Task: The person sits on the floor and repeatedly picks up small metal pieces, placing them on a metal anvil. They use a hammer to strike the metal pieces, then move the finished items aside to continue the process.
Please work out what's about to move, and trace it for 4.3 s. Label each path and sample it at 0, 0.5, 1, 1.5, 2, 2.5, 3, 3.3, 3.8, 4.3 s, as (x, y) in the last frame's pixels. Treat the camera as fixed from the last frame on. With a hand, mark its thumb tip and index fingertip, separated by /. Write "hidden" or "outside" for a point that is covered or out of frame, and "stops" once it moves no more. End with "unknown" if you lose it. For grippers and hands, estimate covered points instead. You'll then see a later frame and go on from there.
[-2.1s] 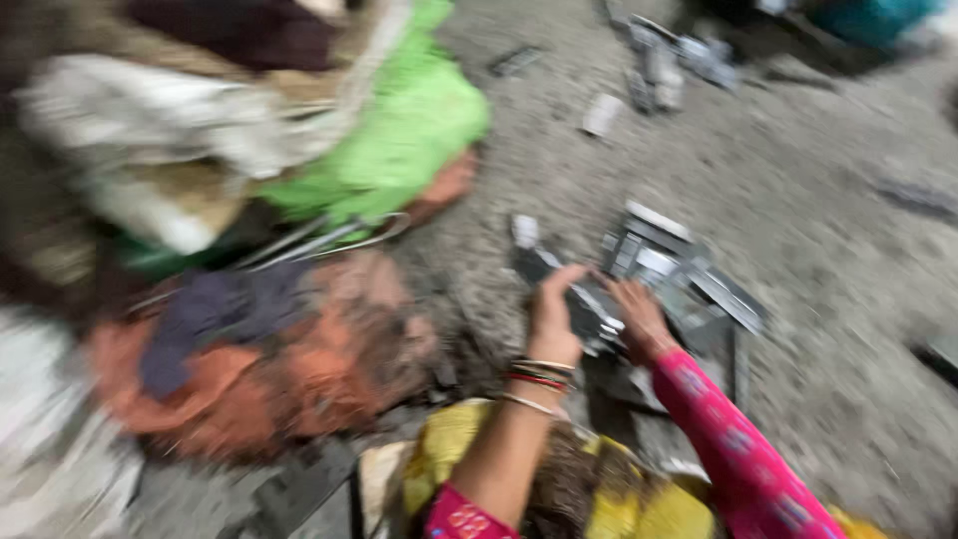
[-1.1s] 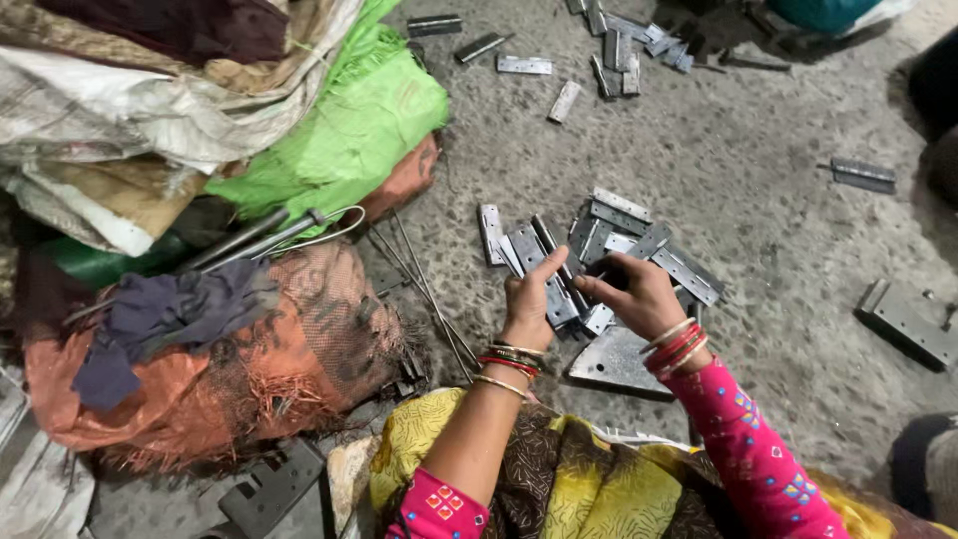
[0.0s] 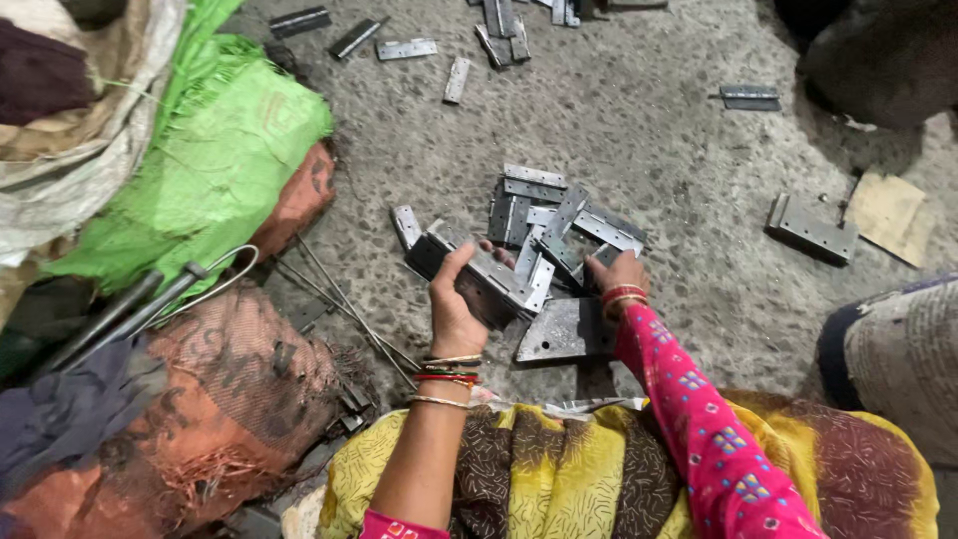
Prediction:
metal striking rod: (633, 290) (633, 290) (633, 290) (633, 290) (631, 316) (639, 296) (593, 293) (704, 224) (626, 274) (590, 293)
stack of metal hinges: (472, 275) (472, 281) (474, 282) (509, 293) (547, 301) (576, 310) stops
steel hinge: (606, 255) (607, 253) (581, 307) (563, 250) hidden hidden hidden hidden hidden hidden
left hand: (465, 250)/(485, 250) (466, 251)/(482, 248) (466, 253)/(486, 251) (490, 259)/(526, 263) (580, 292)/(563, 284) (598, 322)/(579, 289) stops
right hand: (585, 266)/(620, 268) (598, 251)/(609, 247) (588, 332)/(590, 329) (581, 258)/(575, 248) (634, 358)/(650, 348) (647, 327)/(665, 328) (655, 324)/(658, 329) (697, 314)/(685, 319) (649, 329)/(658, 336) (638, 331)/(652, 339)

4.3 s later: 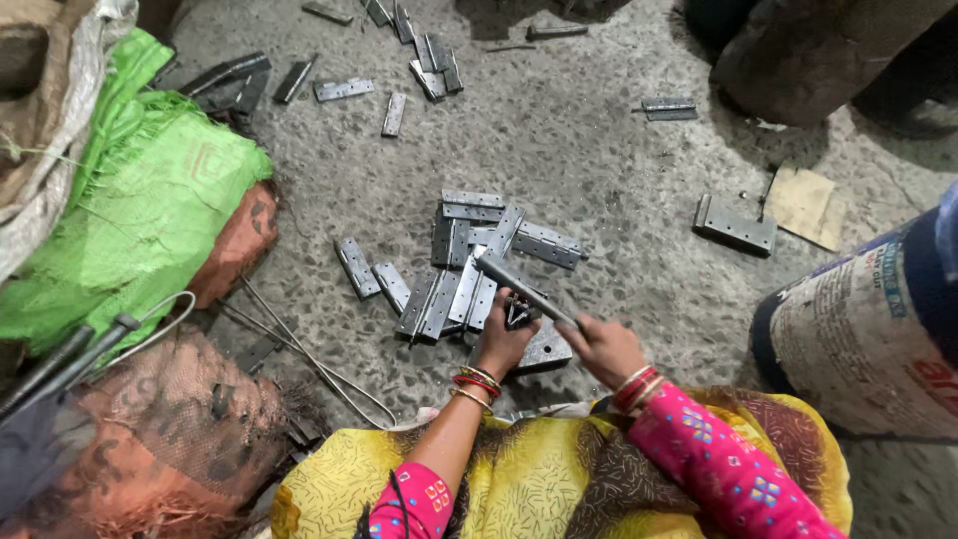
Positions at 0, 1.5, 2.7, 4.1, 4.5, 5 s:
metal striking rod: (527, 292) hidden hidden hidden (532, 311) (532, 311)
stack of metal hinges: (519, 311) (539, 325) hidden hidden hidden hidden
stack of metal hinges: hidden hidden hidden (491, 262) (394, 273) (382, 277)
steel hinge: hidden hidden hidden hidden (484, 273) (460, 220)
left hand: (540, 321)/(520, 290) (534, 301)/(551, 297) (400, 266)/(408, 261) (411, 250)/(418, 250) (395, 251)/(411, 245) (377, 240)/(382, 240)
right hand: (570, 322)/(585, 328) (570, 343)/(556, 328) (526, 273)/(539, 259) (499, 257)/(505, 245) (485, 271)/(513, 274) (471, 209)/(479, 209)

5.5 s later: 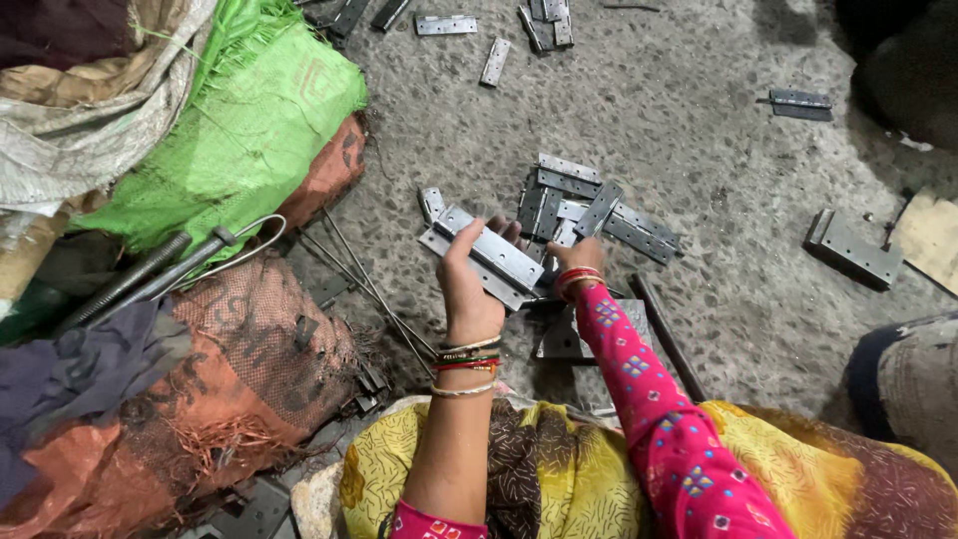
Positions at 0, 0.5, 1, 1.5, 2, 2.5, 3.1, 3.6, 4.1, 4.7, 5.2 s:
stack of metal hinges: (482, 258) (476, 259) (477, 264) (504, 261) (472, 259) (469, 252) (493, 253) (479, 250) (456, 246) (461, 248) (482, 253)
steel hinge: (566, 237) (605, 199) (590, 309) (509, 252) hidden hidden hidden hidden hidden hidden hidden
steel hinge: hidden hidden hidden hidden hidden (553, 187) (507, 244) (484, 253) hidden hidden hidden
steel hinge: hidden hidden hidden hidden hidden hidden hidden hidden hidden (635, 256) (592, 330)
left hand: (479, 224)/(488, 219) (470, 227)/(477, 221) (475, 230)/(481, 222) (503, 223)/(514, 222) (469, 224)/(476, 220) (464, 210)/(466, 213) (501, 217)/(495, 215) (466, 217)/(483, 205) (440, 217)/(455, 192) (448, 223)/(471, 200) (469, 229)/(487, 213)
right hand: (553, 246)/(578, 251) (607, 221)/(617, 199) (591, 320)/(601, 310) (584, 206)/(592, 213) (528, 252)/(541, 256) (558, 180)/(568, 179) (519, 233)/(517, 216) (539, 240)/(539, 227) (483, 277)/(473, 242) (623, 267)/(629, 254) (604, 337)/(597, 317)

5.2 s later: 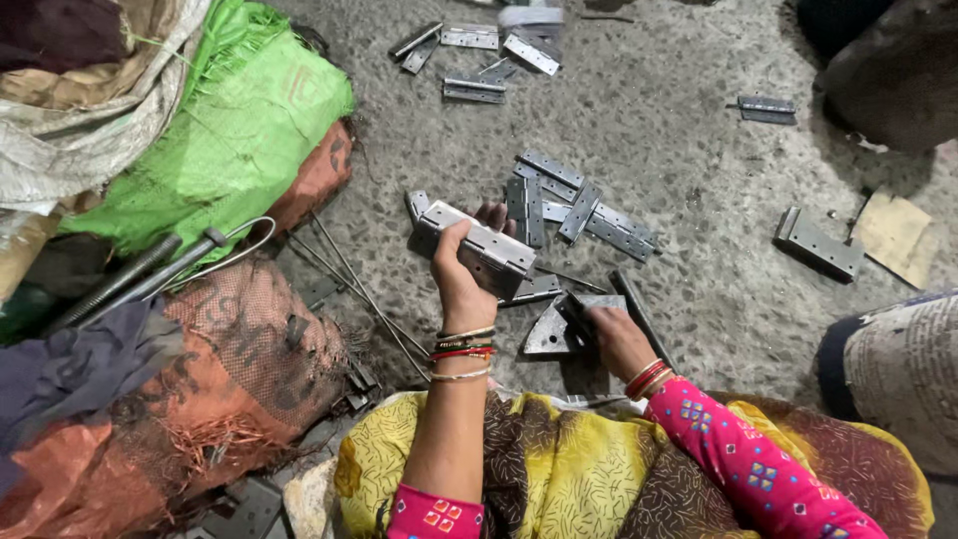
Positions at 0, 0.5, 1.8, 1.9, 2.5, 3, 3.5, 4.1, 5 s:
stack of metal hinges: (474, 249) (483, 252) (498, 261) (498, 262) (501, 263) (487, 260) (482, 252) (473, 249) (428, 231)
steel hinge: (581, 322) (635, 268) (579, 295) (573, 306) (600, 307) (641, 274) stops
steel hinge: hidden hidden hidden hidden hidden hidden (529, 309) (577, 308) (434, 223)
left hand: (462, 226)/(478, 211) (476, 229)/(493, 214) (495, 234)/(509, 225) (494, 234)/(506, 225) (493, 232)/(510, 223) (482, 229)/(499, 219) (478, 230)/(486, 214) (465, 225)/(480, 210) (404, 203)/(420, 192)
right hand: (592, 332)/(586, 313) (624, 290)/(624, 294) (612, 320)/(607, 296) (605, 328)/(593, 301) (641, 326)/(630, 305) (536, 300)/(531, 288) (549, 290)/(539, 282) (585, 331)/(581, 321) (472, 258)/(476, 244)

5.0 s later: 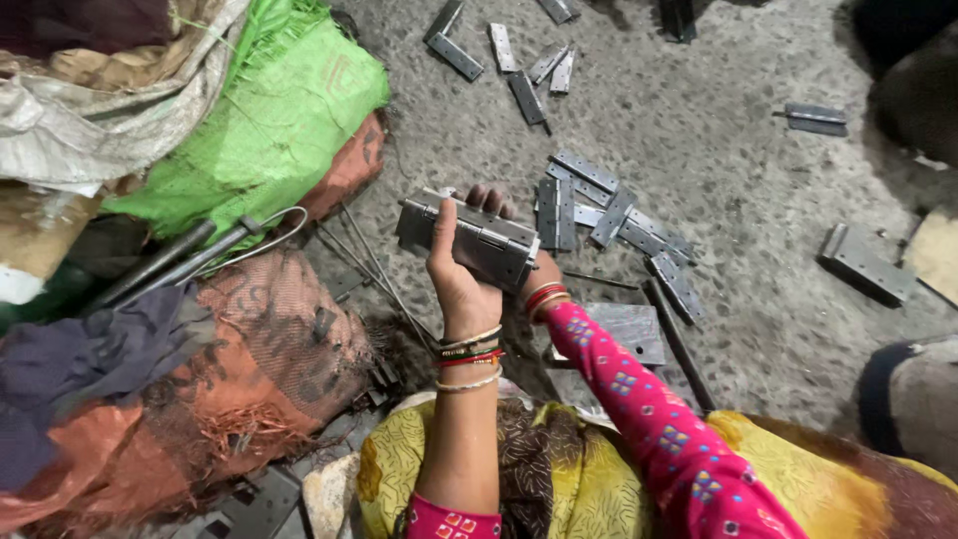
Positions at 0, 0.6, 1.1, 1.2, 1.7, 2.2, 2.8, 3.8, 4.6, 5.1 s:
stack of metal hinges: (469, 240) (464, 247) (472, 252) (476, 248) (498, 249) (451, 231) (399, 250) (433, 256) (541, 275) (588, 299)
steel hinge: hidden hidden (595, 318) (585, 319) (529, 215) (500, 232) hidden hidden hidden hidden
steel hinge: hidden hidden hidden hidden hidden hidden hidden (624, 252) (621, 333) (614, 275)
left hand: (447, 210)/(463, 199) (450, 217)/(459, 199) (462, 216)/(474, 205) (464, 219)/(479, 208) (457, 218)/(496, 206) (463, 215)/(481, 209) (365, 227)/(393, 196) (412, 230)/(431, 206) (518, 240)/(557, 235) (564, 265)/(600, 261)
right hand: (503, 265)/(509, 251) (499, 245)/(499, 241) (604, 344)/(601, 320) (598, 346)/(598, 332) (587, 201)/(581, 203) (537, 203)/(527, 199) (470, 208)/(479, 206) (618, 290)/(618, 276) (612, 360)/(621, 348) (652, 269)/(648, 264)

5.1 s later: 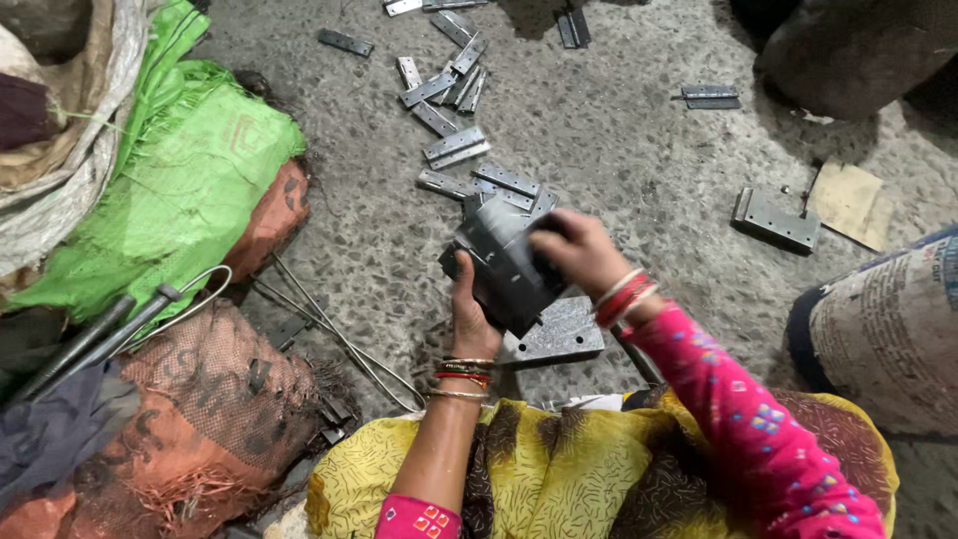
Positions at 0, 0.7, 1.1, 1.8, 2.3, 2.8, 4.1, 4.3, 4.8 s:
metal striking rod: (636, 356) (636, 356) (631, 302) (663, 285) (693, 260) (627, 313) (656, 311) (711, 329) (711, 329)
stack of metal hinges: (491, 281) (550, 296) (564, 313) (560, 313) (562, 309) (562, 312) (549, 312) (578, 318) outside
left hand: (457, 255)/(497, 245) (577, 308)/(549, 282) (586, 330)/(559, 295) (582, 328)/(557, 291) (582, 328)/(557, 290) (584, 330)/(561, 292) (566, 304)/(557, 297) (577, 304)/(585, 303) (554, 270)/(573, 259)
right hand: (539, 241)/(538, 237) (617, 317)/(628, 303) (635, 345)/(645, 335) (635, 326)/(643, 338) (635, 320)/(639, 329) (609, 344)/(629, 350) (611, 327)/(619, 321) (603, 334)/(591, 326) outside/(956, 222)

